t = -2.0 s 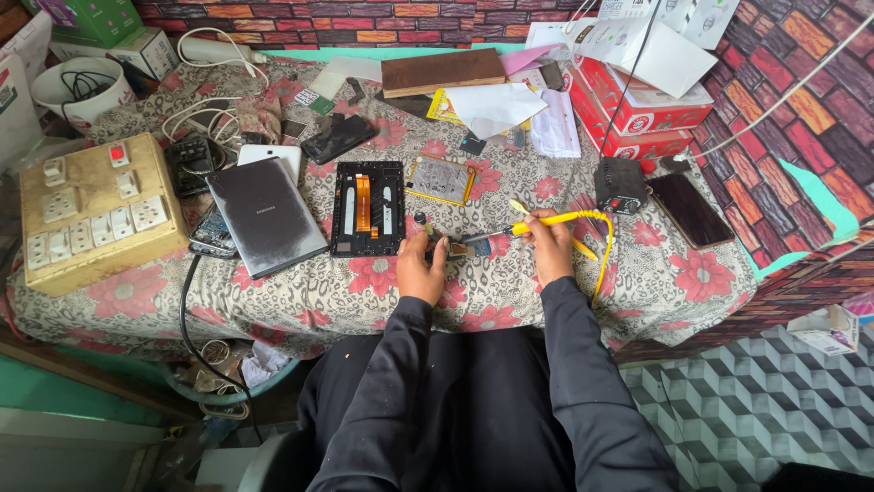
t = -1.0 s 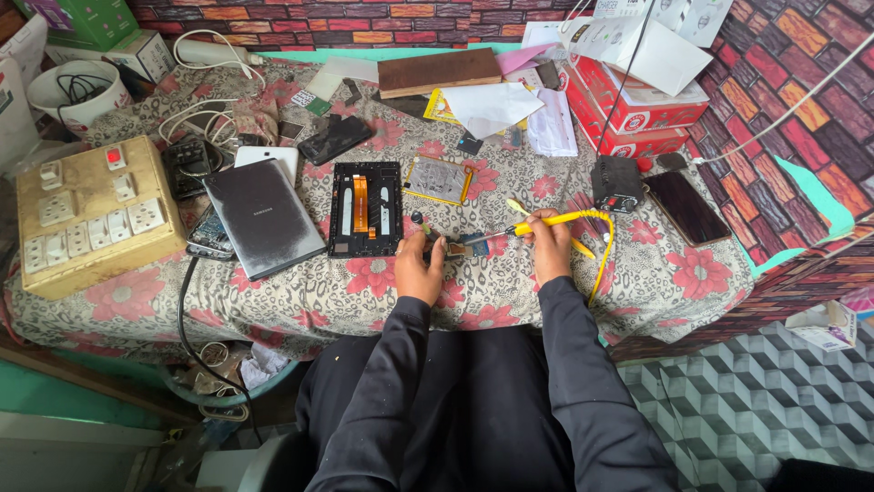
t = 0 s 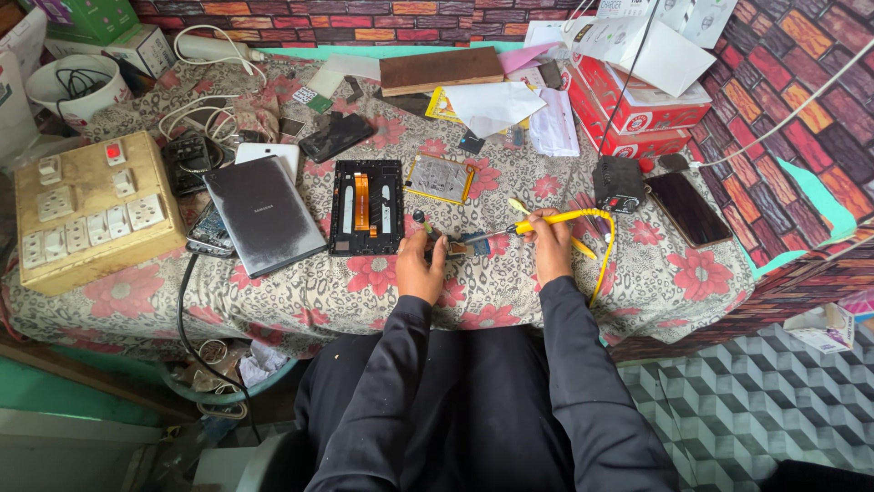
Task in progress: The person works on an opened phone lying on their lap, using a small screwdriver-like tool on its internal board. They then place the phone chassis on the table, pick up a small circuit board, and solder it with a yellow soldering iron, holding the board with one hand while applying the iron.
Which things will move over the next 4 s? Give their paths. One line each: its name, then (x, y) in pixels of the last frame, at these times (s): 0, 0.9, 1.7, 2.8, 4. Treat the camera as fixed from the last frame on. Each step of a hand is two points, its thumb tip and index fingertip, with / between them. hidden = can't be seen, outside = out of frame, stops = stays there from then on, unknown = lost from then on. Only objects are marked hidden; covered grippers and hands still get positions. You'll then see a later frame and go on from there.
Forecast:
yellow soldering iron: (530, 225) (541, 228) (547, 230) (537, 228) (515, 227)
right hand: (533, 215)/(531, 216) (548, 219)/(547, 218) (554, 222)/(555, 222) (542, 216)/(542, 219) (517, 223)/(515, 220)

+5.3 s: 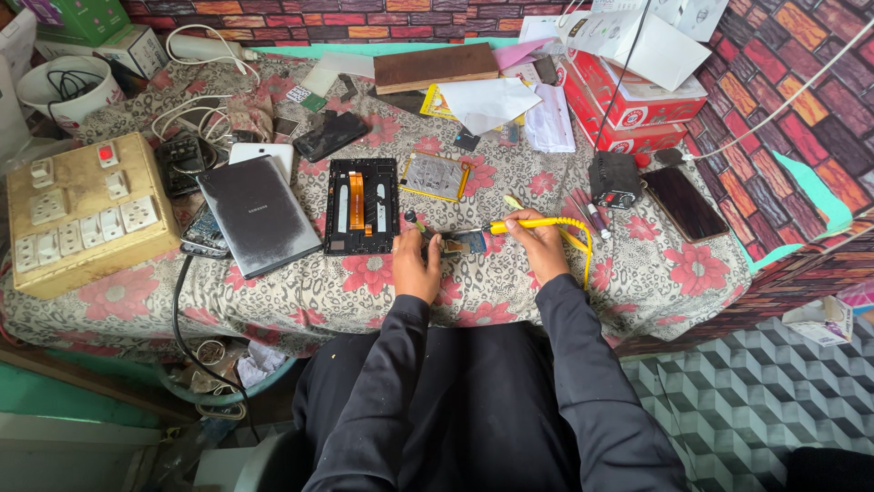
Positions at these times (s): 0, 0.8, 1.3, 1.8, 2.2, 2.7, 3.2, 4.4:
yellow soldering iron: (507, 227) (508, 228) (506, 230) (504, 230) (510, 228) (523, 224) stops
right hand: (509, 224)/(506, 222) (511, 225)/(509, 224) (507, 227)/(505, 225) (507, 226)/(505, 224) (512, 223)/(511, 221) (532, 212)/(524, 215) stops

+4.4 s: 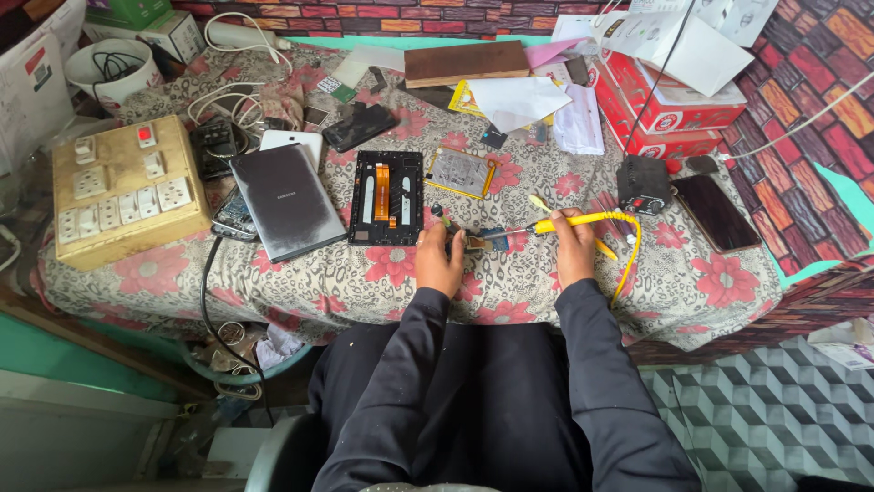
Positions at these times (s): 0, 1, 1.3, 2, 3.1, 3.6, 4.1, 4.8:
yellow soldering iron: (549, 225) (562, 233) stops
right hand: (556, 213)/(553, 219) (567, 218)/(564, 223) (567, 217)/(565, 223) (580, 219)/(585, 213) stops

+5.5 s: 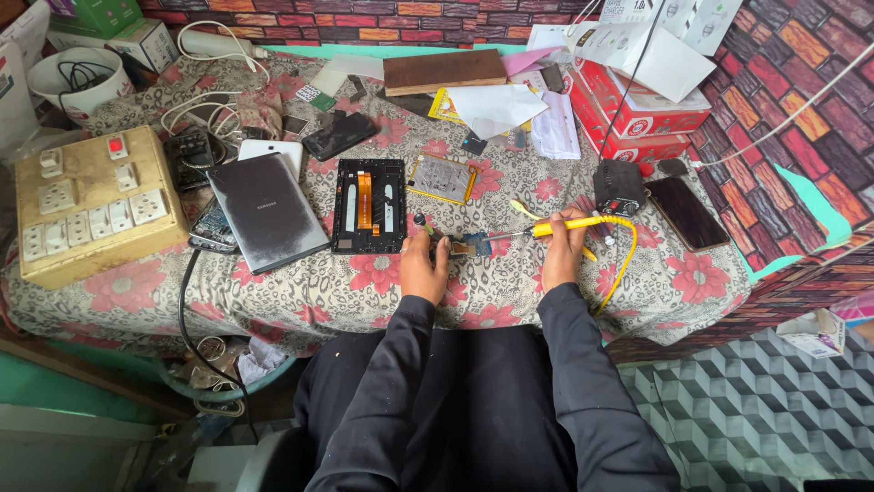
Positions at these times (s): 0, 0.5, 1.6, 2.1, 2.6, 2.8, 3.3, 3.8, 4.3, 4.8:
right hand: (557, 216)/(560, 214) (548, 217)/(549, 217) (541, 217)/(540, 218) (541, 218)/(540, 218) (542, 219)/(541, 219) (543, 219)/(541, 220) (548, 219)/(548, 219) (554, 219)/(555, 220) stops

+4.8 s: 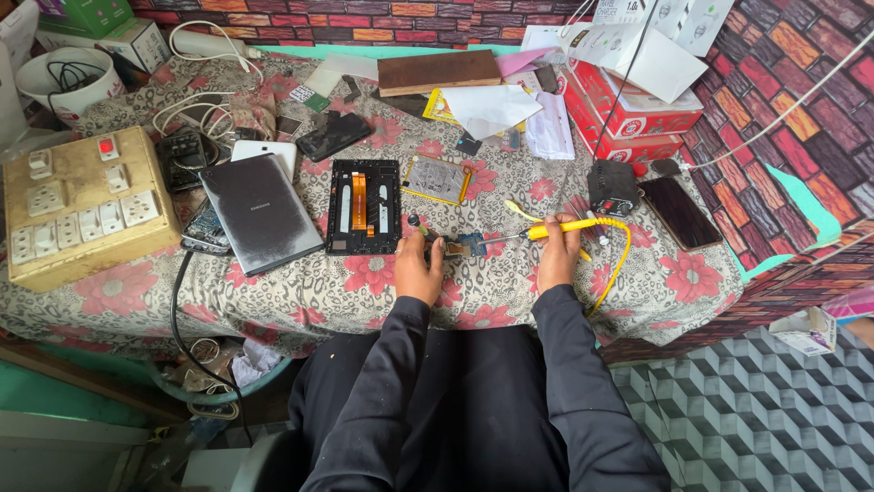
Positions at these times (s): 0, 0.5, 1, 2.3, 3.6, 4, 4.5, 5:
right hand: (552, 219)/(553, 219) (549, 218)/(549, 220) (543, 218)/(543, 220) (539, 218)/(539, 220) stops

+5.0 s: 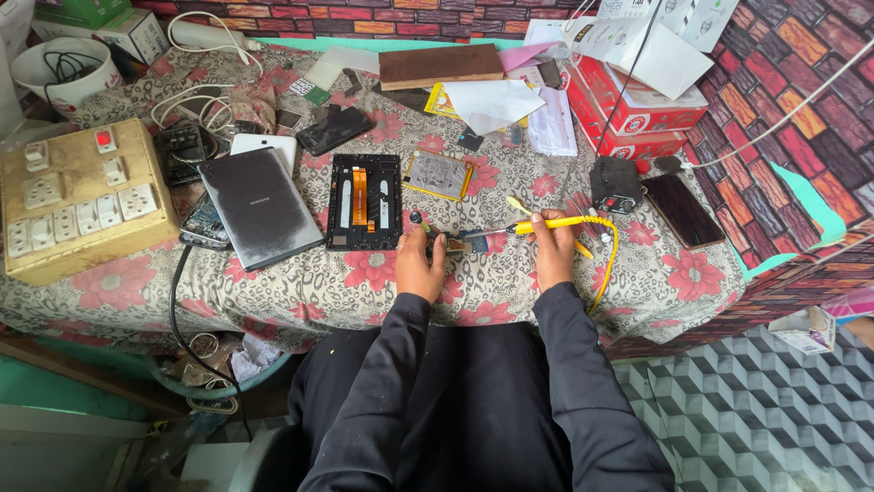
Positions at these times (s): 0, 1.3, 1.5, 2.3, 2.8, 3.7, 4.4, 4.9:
right hand: (536, 217)/(535, 218) (536, 214)/(536, 216) (537, 214)/(536, 216) (551, 216)/(552, 217) (551, 216)/(555, 216) (533, 221)/(532, 220) (527, 220)/(524, 219) (522, 220)/(520, 219)

